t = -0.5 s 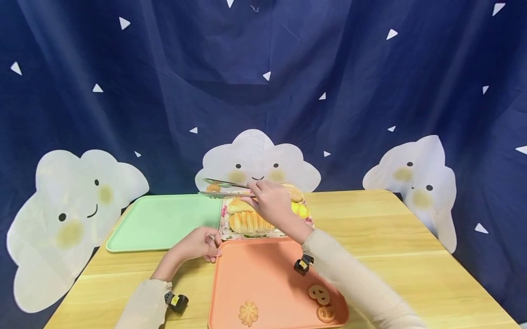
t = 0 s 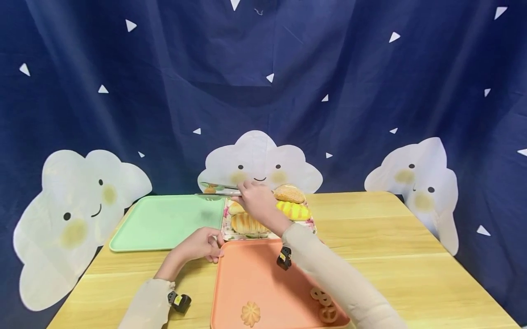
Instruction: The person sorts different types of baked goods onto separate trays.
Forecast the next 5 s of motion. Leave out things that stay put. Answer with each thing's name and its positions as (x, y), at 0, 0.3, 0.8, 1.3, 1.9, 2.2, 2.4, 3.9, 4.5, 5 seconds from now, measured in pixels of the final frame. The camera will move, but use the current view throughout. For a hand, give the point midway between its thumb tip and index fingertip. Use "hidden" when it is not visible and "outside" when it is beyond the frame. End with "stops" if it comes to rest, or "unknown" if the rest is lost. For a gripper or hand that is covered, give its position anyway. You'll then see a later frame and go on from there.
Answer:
metal tongs: (231, 191) (231, 192) (231, 196) (231, 196) (230, 195) (233, 195) (244, 195) (273, 278) (272, 279) (268, 273)
small round cookie: (210, 190) (213, 192) (218, 196) (219, 196) (216, 206) stops
flower-shaped cookie: (250, 313) (250, 313) (250, 313) (250, 313) (250, 313) (250, 313) (250, 313) (250, 313) (248, 304) (246, 294)
right hand: (234, 194) (234, 196) (234, 199) (234, 199) (234, 199) (239, 197) (249, 197) (283, 273) (282, 274) (281, 270)

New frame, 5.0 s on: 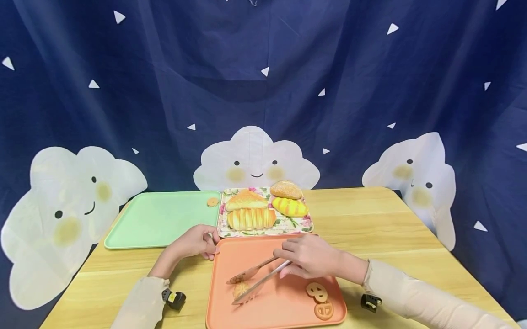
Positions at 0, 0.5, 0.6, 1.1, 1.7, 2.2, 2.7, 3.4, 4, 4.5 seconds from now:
metal tongs: (263, 271) (263, 265) (262, 262) (263, 250) (262, 232) (255, 213) (236, 191) (219, 181) (214, 192) (211, 197)
flower-shaped cookie: (242, 292) (240, 284) (239, 281) (239, 264) (237, 240) (229, 218) (209, 193) (196, 178) (198, 189) (200, 194)
right hand: (276, 268) (274, 262) (274, 260) (276, 246) (274, 230) (265, 214) (246, 195) (226, 188) (217, 198) (215, 205)

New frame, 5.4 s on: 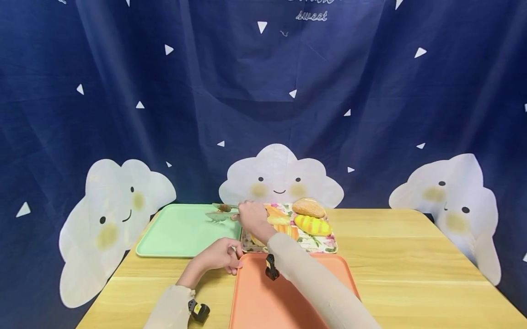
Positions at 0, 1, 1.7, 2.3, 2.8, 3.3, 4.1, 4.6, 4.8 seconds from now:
metal tongs: (233, 211) (267, 208) (340, 254) (355, 287) (348, 270) (347, 271) (341, 264) (336, 260) (334, 257)
light pretzel-shaped cookie: (343, 316) (343, 316) (343, 316) (343, 316) (334, 302) (328, 295) (321, 285) (316, 279) (312, 275)
right hand: (236, 218) (274, 210) (349, 255) (367, 278) (358, 267) (354, 265) (352, 263) (347, 257) (346, 253)

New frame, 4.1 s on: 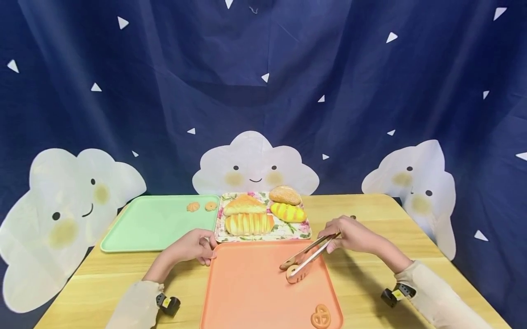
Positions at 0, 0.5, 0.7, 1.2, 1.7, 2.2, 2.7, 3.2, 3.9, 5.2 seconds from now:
metal tongs: (313, 251) (308, 248) (306, 244) (301, 229) (292, 213) (287, 221) (279, 224) (263, 234) (252, 249) (248, 255)
light pretzel-shaped cookie: (294, 272) (289, 267) (286, 263) (277, 241) (246, 252) (224, 266) stops
right hand: (323, 249) (318, 244) (317, 240) (311, 226) (301, 211) (298, 217) (289, 222) (273, 235) (261, 248) (257, 256)

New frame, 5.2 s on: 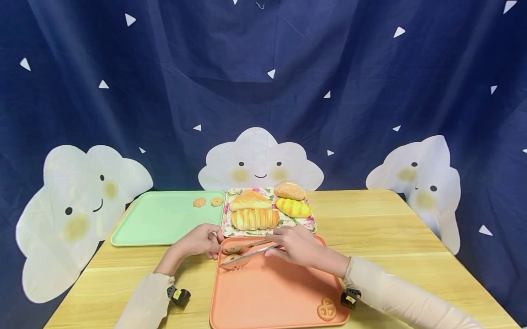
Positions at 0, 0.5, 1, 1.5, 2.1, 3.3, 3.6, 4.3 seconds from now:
metal tongs: (255, 249) (256, 248) (259, 245) (263, 227) (245, 199) (221, 202) (222, 203) (257, 200)
light pretzel-shaped cookie: (232, 259) (232, 257) (234, 254) (236, 235) (218, 203) (205, 205) (206, 204) (206, 214)
right hand: (264, 250) (266, 249) (270, 245) (272, 229) (252, 201) (228, 206) (225, 206) (263, 202)

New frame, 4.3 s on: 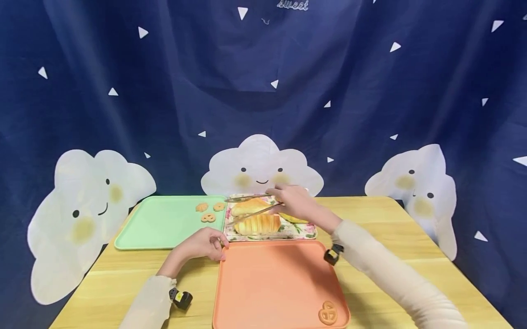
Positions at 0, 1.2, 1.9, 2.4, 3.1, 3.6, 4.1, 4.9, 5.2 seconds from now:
metal tongs: (259, 204) (332, 243) (345, 267) (330, 267) (321, 270) (313, 266) (309, 260) (290, 220) (275, 204)
brown pretzel-shaped cookie: (328, 313) (328, 313) (328, 313) (311, 308) (303, 308) (294, 299) (289, 290) (265, 237) (247, 216)
right hand: (265, 205) (336, 241) (349, 263) (334, 259) (327, 265) (320, 261) (317, 254) (301, 216) (284, 200)

